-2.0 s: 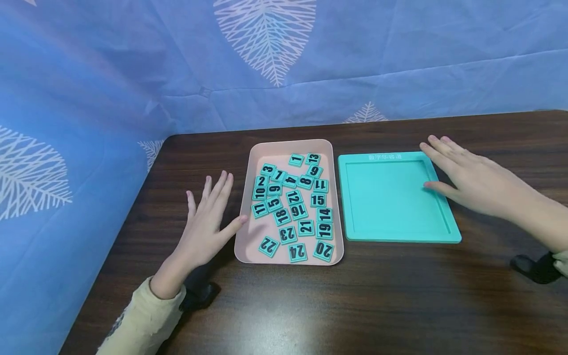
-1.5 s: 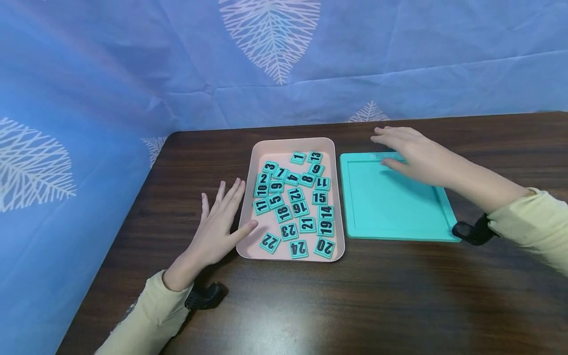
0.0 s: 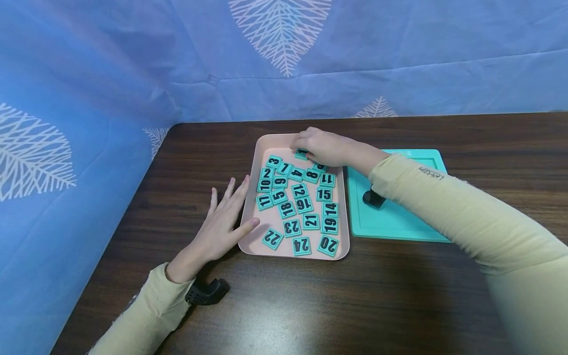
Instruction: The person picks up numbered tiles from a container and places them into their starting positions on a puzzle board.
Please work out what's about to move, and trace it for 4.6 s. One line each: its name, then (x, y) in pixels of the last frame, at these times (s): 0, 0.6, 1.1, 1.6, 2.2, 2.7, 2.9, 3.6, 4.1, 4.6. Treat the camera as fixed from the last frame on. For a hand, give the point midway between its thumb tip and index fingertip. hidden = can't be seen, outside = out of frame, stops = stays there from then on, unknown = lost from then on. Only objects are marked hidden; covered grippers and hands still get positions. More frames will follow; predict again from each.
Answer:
teal number 1 tile: (303, 154) (302, 155) (303, 155) (314, 147) (341, 144) (359, 156) (362, 158) (361, 162) stops
right hand: (304, 152) (304, 155) (306, 159) (318, 148) (346, 147) (364, 157) (367, 160) (367, 164) unknown

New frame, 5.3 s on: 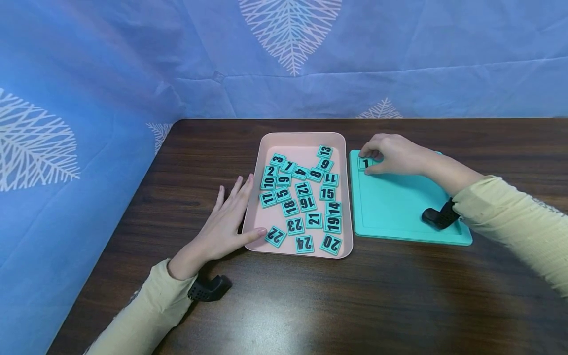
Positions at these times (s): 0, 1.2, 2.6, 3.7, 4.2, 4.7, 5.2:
teal number 2 tile: (271, 172) (271, 172) (269, 171) (279, 160) (319, 151) (356, 151) (380, 160)
left hand: (267, 202) (262, 217) unknown
right hand: (370, 165) (291, 151) (278, 170) (286, 154) (325, 144) (364, 143) (385, 151)

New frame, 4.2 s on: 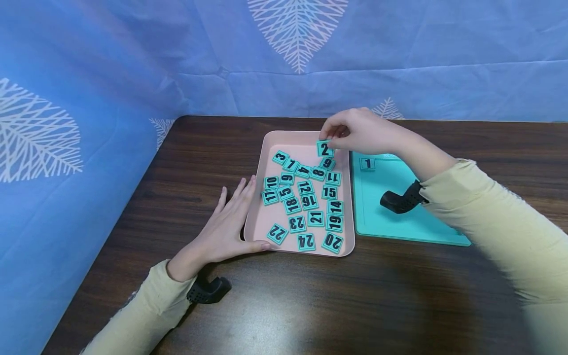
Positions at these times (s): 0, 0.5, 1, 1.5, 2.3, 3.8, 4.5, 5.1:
teal number 2 tile: (325, 149) (362, 148) (385, 157) (387, 162) stops
right hand: (332, 142) (370, 141) (390, 148) (392, 154) (390, 157) (391, 158) (370, 148) (336, 141)

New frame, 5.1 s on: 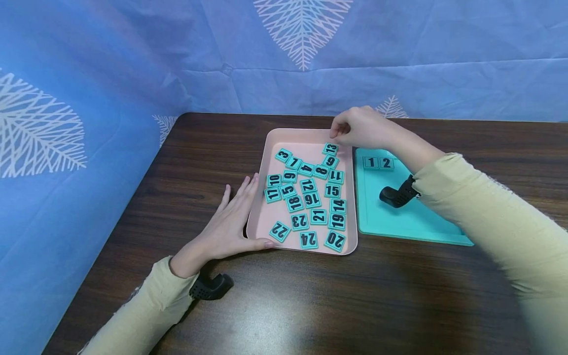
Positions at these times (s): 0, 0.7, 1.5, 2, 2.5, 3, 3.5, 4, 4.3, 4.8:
teal number 3 tile: (283, 155) (283, 155) (284, 156) (285, 157) (285, 157) (291, 154) (300, 157) (348, 152) (375, 148) (404, 153)
right hand: (340, 139) (297, 141) (294, 154) (289, 153) (293, 149) (303, 147) (314, 151) (362, 145) (389, 142) (414, 144)

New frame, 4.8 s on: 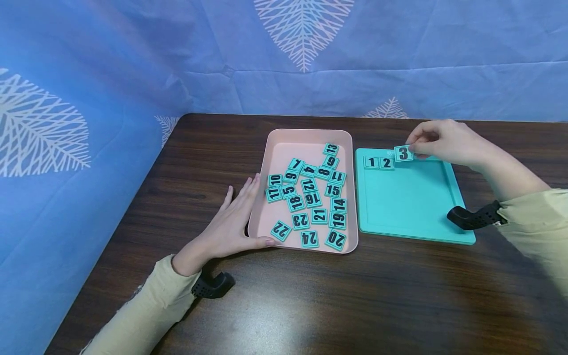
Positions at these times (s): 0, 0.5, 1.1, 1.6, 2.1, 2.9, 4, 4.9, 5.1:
right hand: (413, 145) (415, 154) (415, 158) (414, 158) (414, 158) (385, 146) (318, 160) (314, 170) (314, 171)

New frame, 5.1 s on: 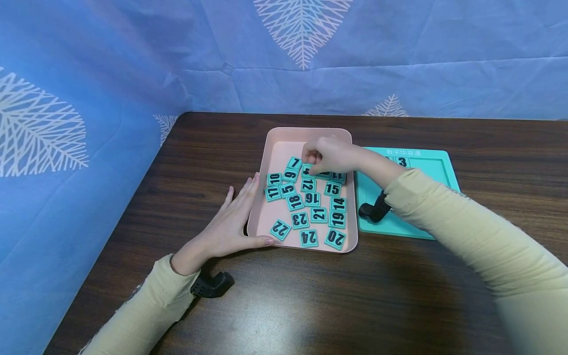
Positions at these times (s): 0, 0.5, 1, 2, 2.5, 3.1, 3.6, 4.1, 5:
teal number 4 tile: (307, 170) (315, 161) (337, 149) (393, 145) (413, 154) (425, 159) (424, 161) (422, 162) (419, 162)
right hand: (314, 169) (323, 157) (347, 145) (397, 141) (416, 145) (428, 151) (427, 154) (426, 156) (424, 157)

